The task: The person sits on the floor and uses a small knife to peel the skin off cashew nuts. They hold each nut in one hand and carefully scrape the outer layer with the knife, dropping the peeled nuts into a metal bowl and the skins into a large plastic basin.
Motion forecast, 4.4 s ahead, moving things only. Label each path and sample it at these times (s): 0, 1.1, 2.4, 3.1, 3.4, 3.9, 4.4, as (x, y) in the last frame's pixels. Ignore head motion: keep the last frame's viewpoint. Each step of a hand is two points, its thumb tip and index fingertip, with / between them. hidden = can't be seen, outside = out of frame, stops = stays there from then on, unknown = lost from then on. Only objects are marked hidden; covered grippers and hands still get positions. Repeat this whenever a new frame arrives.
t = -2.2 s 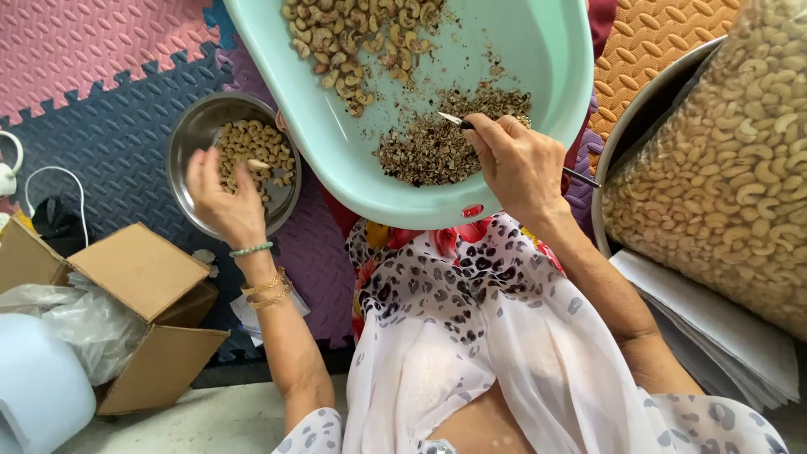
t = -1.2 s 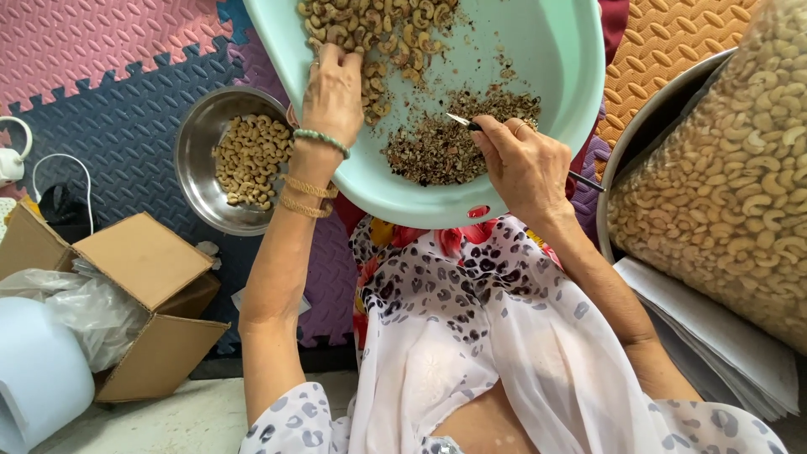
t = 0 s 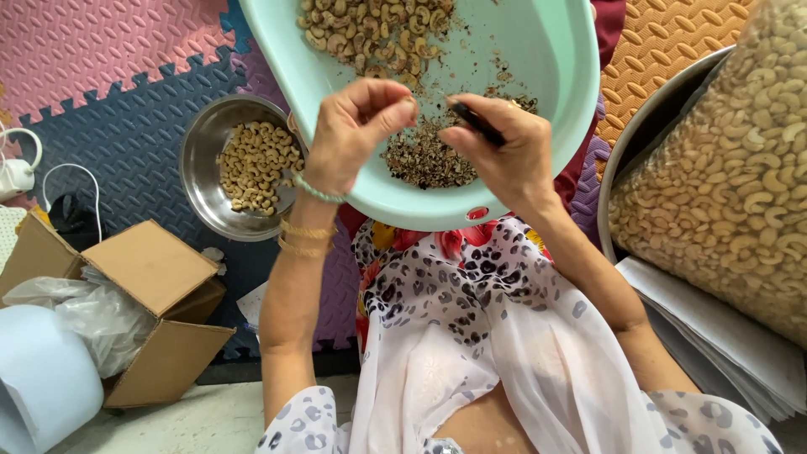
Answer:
small black-handled knife: (479, 124) (482, 135) (467, 161) (455, 147) (451, 143) (456, 148) (455, 155)
cashew nut: (411, 103) (437, 150) (429, 162) (418, 144) (413, 141) (414, 147) (421, 154)
left hand: (411, 116)/(411, 100) (417, 149)/(428, 128) (434, 174)/(430, 140) (412, 149)/(419, 128) (406, 144)/(416, 126) (413, 155)/(414, 129) (420, 163)/(418, 130)
right hand: (442, 139)/(451, 99) (446, 138)/(446, 131) (473, 159)/(467, 146) (463, 150)/(455, 127) (460, 144)/(451, 124) (461, 152)/(459, 142) (460, 155)/(456, 147)

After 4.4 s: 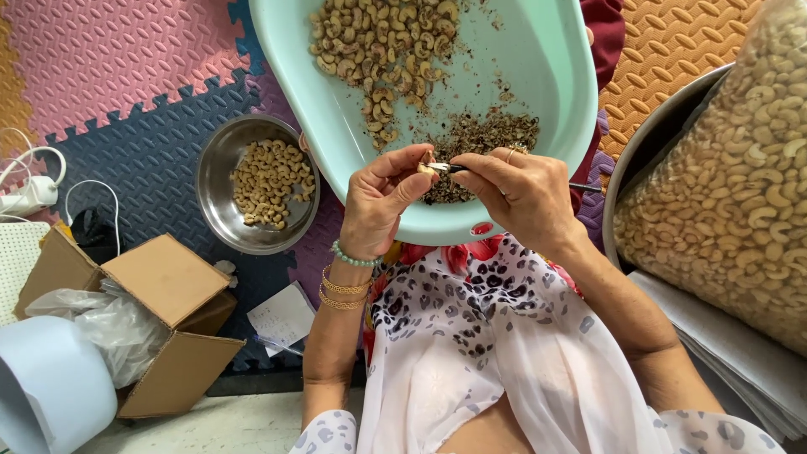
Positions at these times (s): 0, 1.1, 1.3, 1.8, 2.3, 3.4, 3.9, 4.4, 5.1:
small black-handled knife: (459, 169) (482, 147) (486, 155) (488, 153) (467, 173) (471, 146) (464, 156) (475, 125) (460, 149)
cashew nut: (426, 168) (427, 161) (439, 168) (445, 164) (436, 166) (437, 150) (436, 149) (437, 149) (432, 138)
left hand: (426, 177)/(423, 146) (428, 167)/(427, 141) (446, 179)/(436, 149) (438, 173)/(435, 151) (427, 174)/(427, 149) (432, 155)/(425, 135) (442, 154)/(415, 139) (439, 157)/(415, 153) (439, 150)/(423, 134)
right hand: (464, 169)/(459, 161) (471, 150)/(464, 152) (447, 158)/(449, 146) (452, 155)/(450, 148) (474, 175)/(459, 164) (481, 150)/(473, 134) (466, 159)/(464, 154) (476, 125)/(472, 124) (463, 153)/(459, 140)

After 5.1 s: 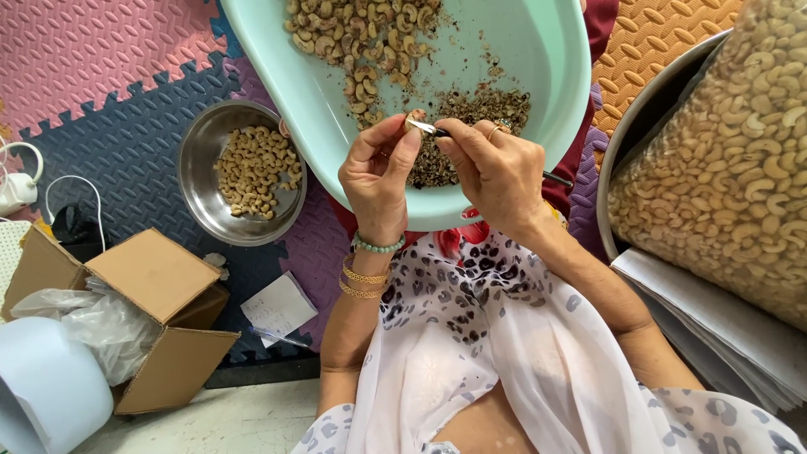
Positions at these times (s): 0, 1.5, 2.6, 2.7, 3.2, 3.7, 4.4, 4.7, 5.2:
small black-handled knife: (443, 132) (436, 130) (460, 118) (462, 120) (477, 116) (478, 131) (448, 119) (433, 144) (444, 165)
cashew nut: (412, 122) (407, 123) (429, 140) (431, 141) (414, 140) (377, 157) (319, 170) (383, 163) (409, 166)
left hand: (420, 135)/(403, 119) (404, 135)/(393, 118) (423, 149)/(420, 127) (430, 155)/(421, 130) (402, 153)/(410, 124) (366, 164)/(369, 130) (305, 178)/(312, 167) (365, 171)/(376, 145) (398, 172)/(406, 152)
right hand: (446, 137)/(441, 123) (440, 134)/(435, 122) (435, 131)/(433, 128) (437, 130)/(435, 129) (460, 124)/(449, 87) (447, 138)/(441, 129) (450, 130)/(441, 123) (415, 163)/(409, 146) (407, 177)/(409, 154)

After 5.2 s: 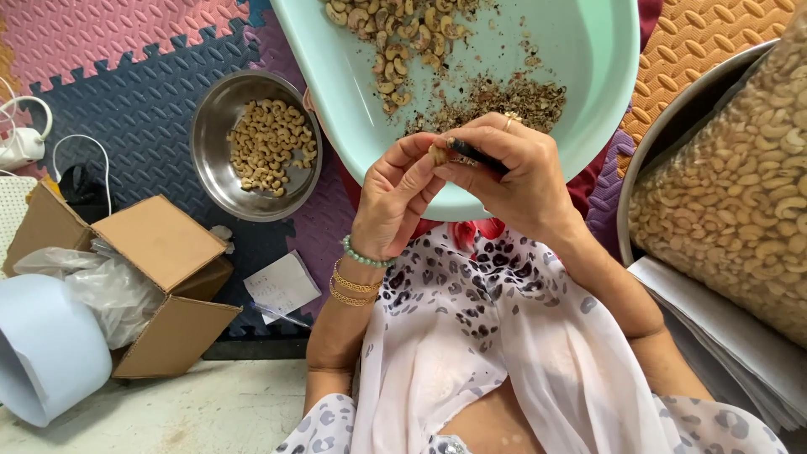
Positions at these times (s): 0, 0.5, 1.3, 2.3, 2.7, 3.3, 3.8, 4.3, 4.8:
small black-handled knife: (479, 155) (485, 153) (486, 146) (475, 132) (497, 153) (473, 159) (484, 139) (476, 157) (471, 154)
right hand: (439, 164)/(444, 141) (461, 159)/(454, 139) (462, 161)/(461, 125) (481, 136)/(465, 123) (459, 159)/(460, 133) (479, 163)/(466, 139) (491, 144)/(476, 125) (482, 161)/(471, 141) (479, 157)/(466, 141)

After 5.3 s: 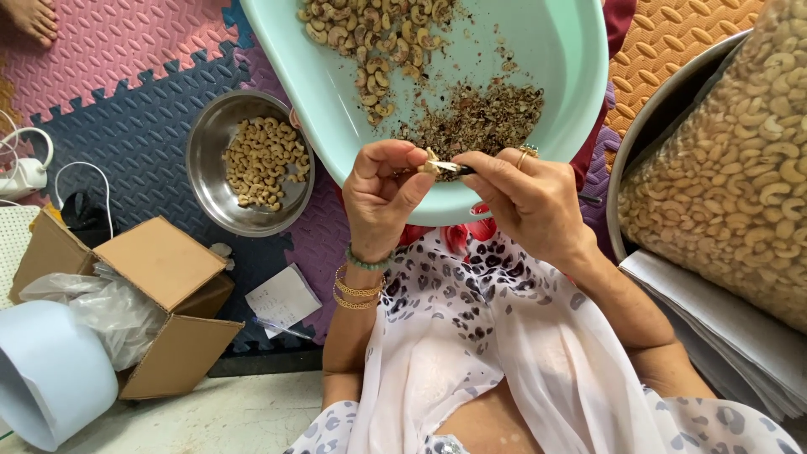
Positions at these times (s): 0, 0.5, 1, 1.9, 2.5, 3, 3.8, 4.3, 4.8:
small black-handled knife: (465, 169) (462, 160) (484, 154) (444, 161) (502, 121) (500, 124) (470, 106) (475, 106) (464, 126)
cashew nut: (430, 164) (445, 182) (390, 168) (400, 179) hidden hidden hidden hidden hidden
cashew nut: hidden hidden hidden hidden hidden hidden (392, 75) (438, 126) (430, 119)
left hand: (430, 175)/(410, 148) (446, 197)/(419, 169) (388, 177)/(380, 150) (385, 183)/(399, 163) (239, 132)/(217, 113) (308, 22)/outside (380, 85)/(377, 58) (431, 141)/(438, 120) (422, 130)/(424, 115)
right hand: (472, 172)/(460, 161) (472, 165)/(458, 152) (487, 155)/(471, 148) (414, 168)/(412, 166) (488, 126)/(475, 117) (488, 139)/(472, 129) (437, 121)/(436, 81) (442, 124)/(441, 109) (470, 134)/(458, 121)

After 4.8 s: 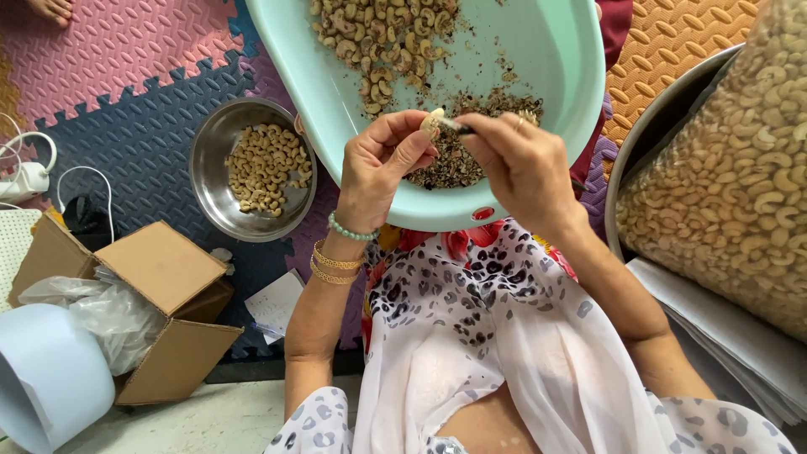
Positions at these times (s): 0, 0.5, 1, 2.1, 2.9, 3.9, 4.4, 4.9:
small black-handled knife: (465, 129) (460, 143) (451, 142) (459, 138) (487, 126) (477, 150) (473, 147) (475, 135)
cashew nut: (432, 122) (432, 123) (422, 127) (431, 132) (455, 146) (445, 135) stops
left hand: (425, 132)/(427, 118) (428, 141)/(425, 123) (421, 145)/(418, 128) (417, 151)/(423, 137) (451, 162)/(447, 136) (431, 149)/(434, 130) (432, 148)/(431, 130) (425, 151)/(435, 133)
right hand: (471, 136)/(460, 123) (468, 149)/(457, 135) (458, 145)/(449, 133) (476, 144)/(458, 130) (470, 140)/(463, 136) (480, 156)/(473, 140) (478, 150)/(472, 135) (479, 140)/(470, 130)

